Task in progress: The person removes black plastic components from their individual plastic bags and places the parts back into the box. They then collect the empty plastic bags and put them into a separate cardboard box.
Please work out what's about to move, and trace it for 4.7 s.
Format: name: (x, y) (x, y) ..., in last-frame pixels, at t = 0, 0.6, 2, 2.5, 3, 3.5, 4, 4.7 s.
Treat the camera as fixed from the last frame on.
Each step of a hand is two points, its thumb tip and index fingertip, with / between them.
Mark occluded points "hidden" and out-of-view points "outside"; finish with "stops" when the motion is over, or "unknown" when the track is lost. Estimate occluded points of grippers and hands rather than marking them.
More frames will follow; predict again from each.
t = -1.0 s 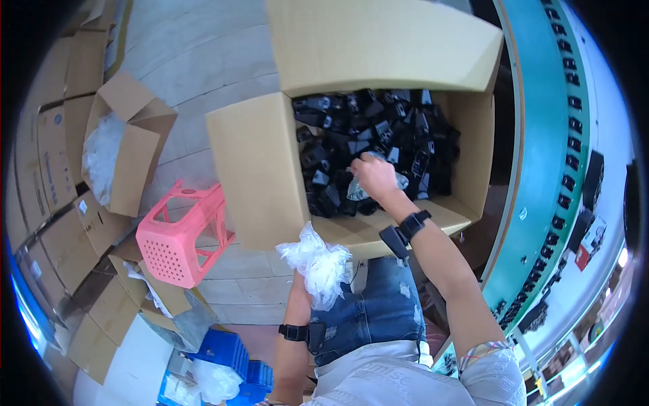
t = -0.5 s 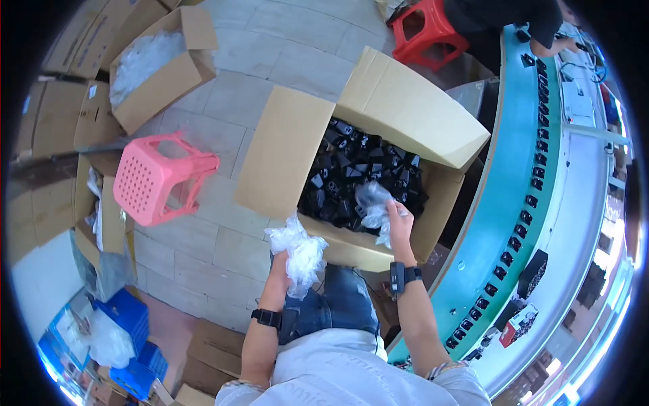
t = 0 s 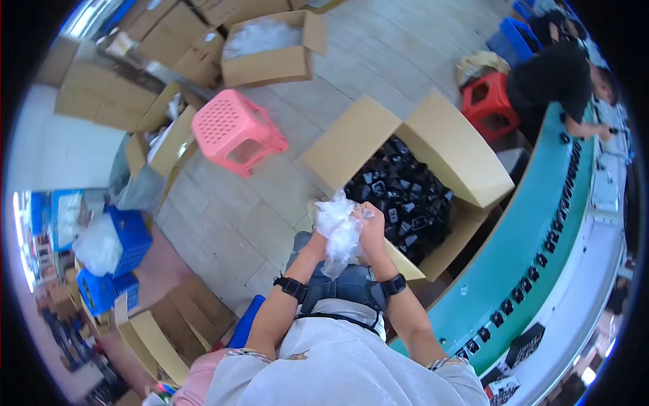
bunch of crumpled clear plastic bags: (338, 228) (236, 236) (273, 92) (278, 64) (282, 54) hidden hidden hidden
left hand: (338, 225)/(345, 220) (230, 230)/(235, 216) (266, 85)/(281, 82) (286, 63)/(293, 66) (279, 55)/(276, 50) (271, 63)/(272, 58) (265, 112)/(267, 108) (278, 67)/(273, 60)
right hand: (355, 209)/(358, 215) (228, 215)/(226, 217) (268, 82)/(277, 81) (290, 62)/(294, 57) (287, 56)/(293, 46) (295, 64)/(303, 60) (301, 120)/(302, 122) (288, 143)/(290, 145)

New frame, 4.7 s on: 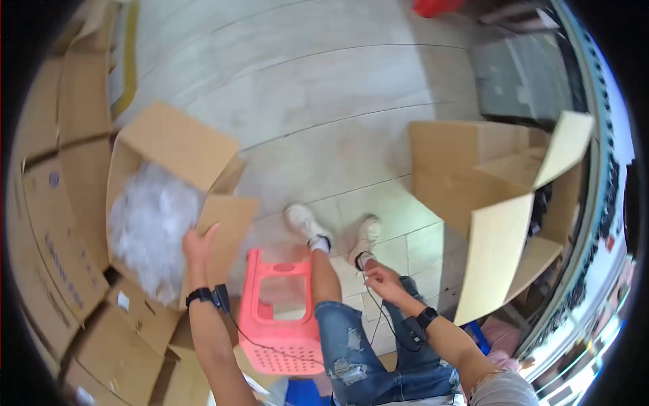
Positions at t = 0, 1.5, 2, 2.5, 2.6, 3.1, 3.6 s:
cardboard box of empty plastic bags: (167, 218) (346, 127) stops
pink plastic stool: (281, 317) (281, 317) (281, 317) (275, 310) (273, 315) (264, 312) (293, 311)
left hand: (218, 225)/(197, 221) (305, 239)/(300, 230) (349, 218)/(346, 209) (308, 288)/(301, 286) (297, 307)/(289, 305) (286, 322)/(275, 319) (280, 305)/(272, 301)
right hand: (369, 280)/(368, 275) (375, 244)/(375, 238) (388, 213)/(392, 205) (349, 248)/(352, 246) (343, 243)/(342, 240) (379, 242)/(385, 219) (415, 348)/(414, 342)

